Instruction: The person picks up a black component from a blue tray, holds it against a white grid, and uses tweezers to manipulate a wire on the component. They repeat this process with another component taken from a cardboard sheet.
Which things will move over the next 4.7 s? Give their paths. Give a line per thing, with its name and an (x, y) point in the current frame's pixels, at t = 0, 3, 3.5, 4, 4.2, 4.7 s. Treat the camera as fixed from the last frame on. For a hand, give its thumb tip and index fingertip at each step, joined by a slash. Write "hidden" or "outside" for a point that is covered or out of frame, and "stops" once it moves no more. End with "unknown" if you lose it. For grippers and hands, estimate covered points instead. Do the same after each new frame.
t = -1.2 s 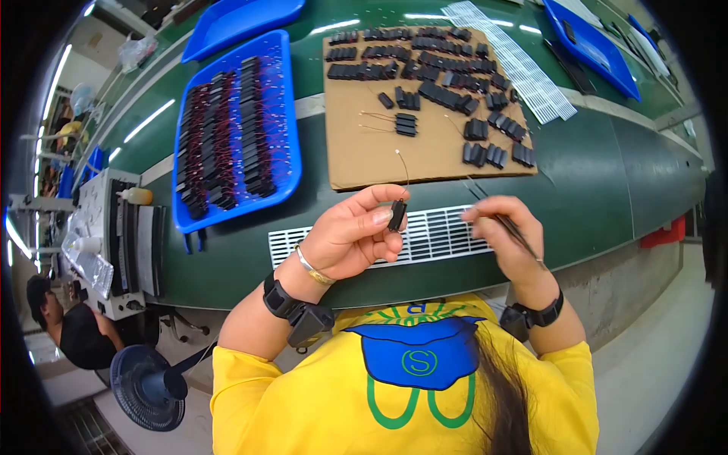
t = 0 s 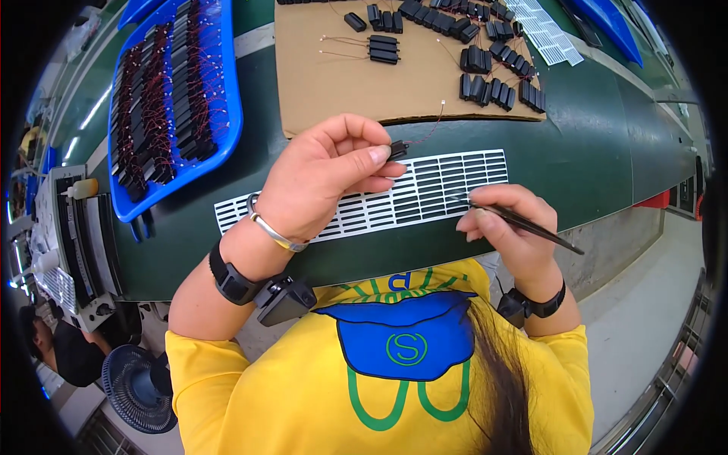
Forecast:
black tweezers: (523, 224) (486, 222) (488, 221) (512, 198) (513, 197) (509, 186)
black wired component: (395, 150) (409, 170) stops
left hand: (380, 153)/(385, 141) (398, 170)/(402, 156) unknown
right hand: (485, 213)/(477, 184) (441, 215)/(450, 207) (439, 213)/(447, 209) (498, 197)/(499, 191) (489, 195)/(493, 189) (472, 178)/(474, 177)

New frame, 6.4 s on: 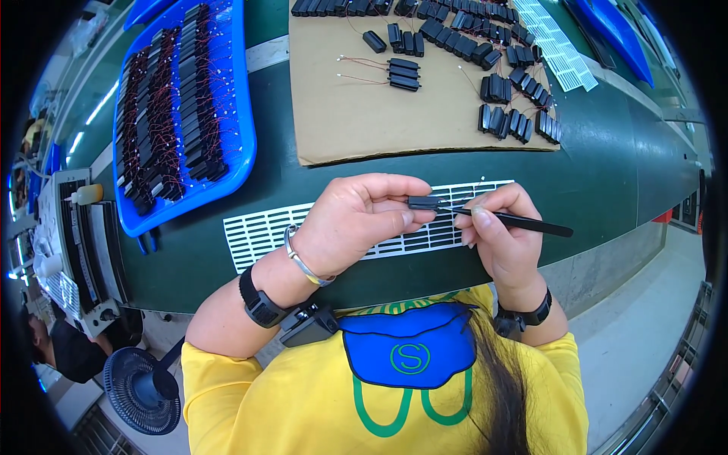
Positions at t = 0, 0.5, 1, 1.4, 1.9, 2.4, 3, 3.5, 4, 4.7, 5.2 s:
black tweezers: hidden (515, 222) (516, 222) (516, 222) (515, 225) (510, 238) (481, 260) (479, 243) (478, 246) (485, 244) (495, 216)
black wired component: hidden (422, 203) (422, 204) (421, 204) (419, 204) (416, 209) (417, 206) (425, 224) (436, 235) (430, 239) (145, 179)

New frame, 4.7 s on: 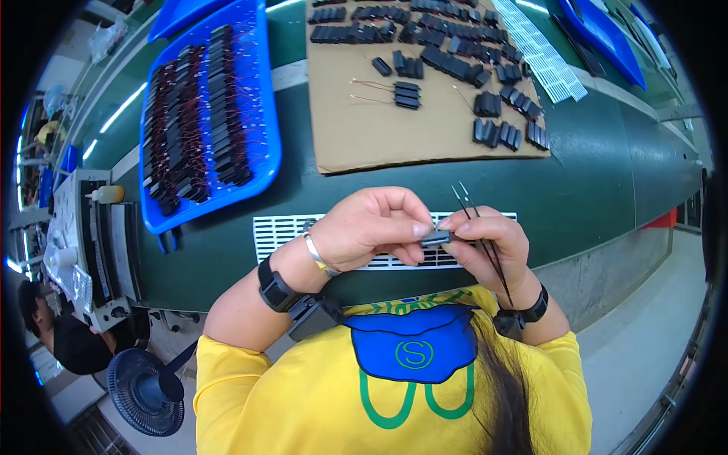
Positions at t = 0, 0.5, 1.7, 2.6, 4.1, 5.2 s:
black tweezers: (483, 241) (493, 220) (522, 212) (519, 236) (497, 220) (490, 233)
black wired component: (436, 238) (184, 177) (185, 76) hidden hidden hidden
black wired component: (407, 104) (407, 104) (407, 104) (410, 109) (449, 211) (430, 216)
left hand: (422, 224)/(427, 223) (176, 190)/(180, 165) (177, 94)/(183, 82) (401, 111)/(408, 101) (433, 237)/(438, 190) (413, 213)/(422, 202)
right hand: (454, 246)/(469, 229) (470, 214)/(463, 204) (504, 188)/(499, 183) (493, 218)/(497, 201) (456, 217)/(470, 193) (452, 235)/(456, 211)

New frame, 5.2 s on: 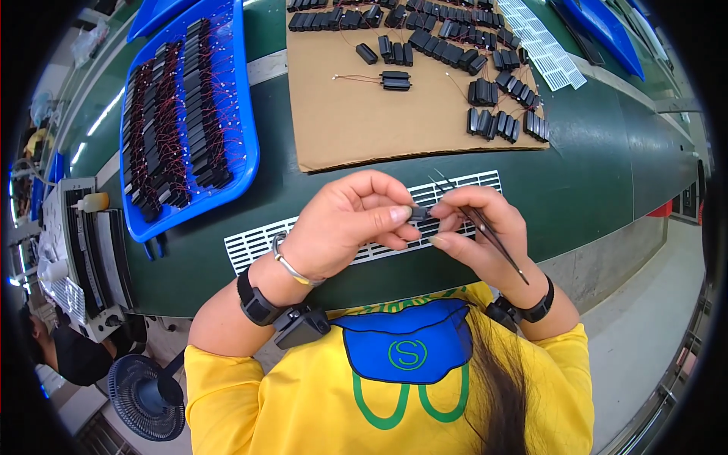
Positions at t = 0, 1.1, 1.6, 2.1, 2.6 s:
black tweezers: (485, 230) (482, 250) (482, 251) (486, 245) (489, 240)
right hand: (443, 232)/(447, 206) (438, 247)/(448, 236) (440, 245)/(449, 236) (441, 240)/(448, 234) (441, 235)/(447, 232)

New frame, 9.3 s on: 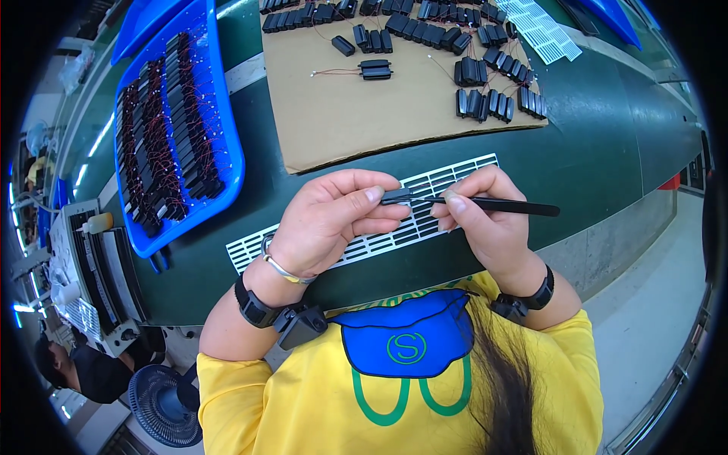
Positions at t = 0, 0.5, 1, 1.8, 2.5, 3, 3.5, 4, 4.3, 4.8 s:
black tweezers: (500, 205) (500, 206) (497, 212) (462, 254) (463, 227) (466, 232) (486, 264) (503, 205) (474, 212) (504, 202)
black wired component: (395, 197) hidden hidden (396, 207) (412, 224) (418, 224) (412, 250) (297, 207) (223, 190) (127, 97)
right hand: (454, 199)/(458, 196) (452, 199)/(457, 198) (450, 208)/(458, 201) (430, 237)/(431, 233) (431, 231)/(437, 213) (433, 231)/(444, 217) (443, 252)/(456, 233) (476, 199)/(476, 172) (449, 207)/(445, 193) (478, 185)/(475, 175)

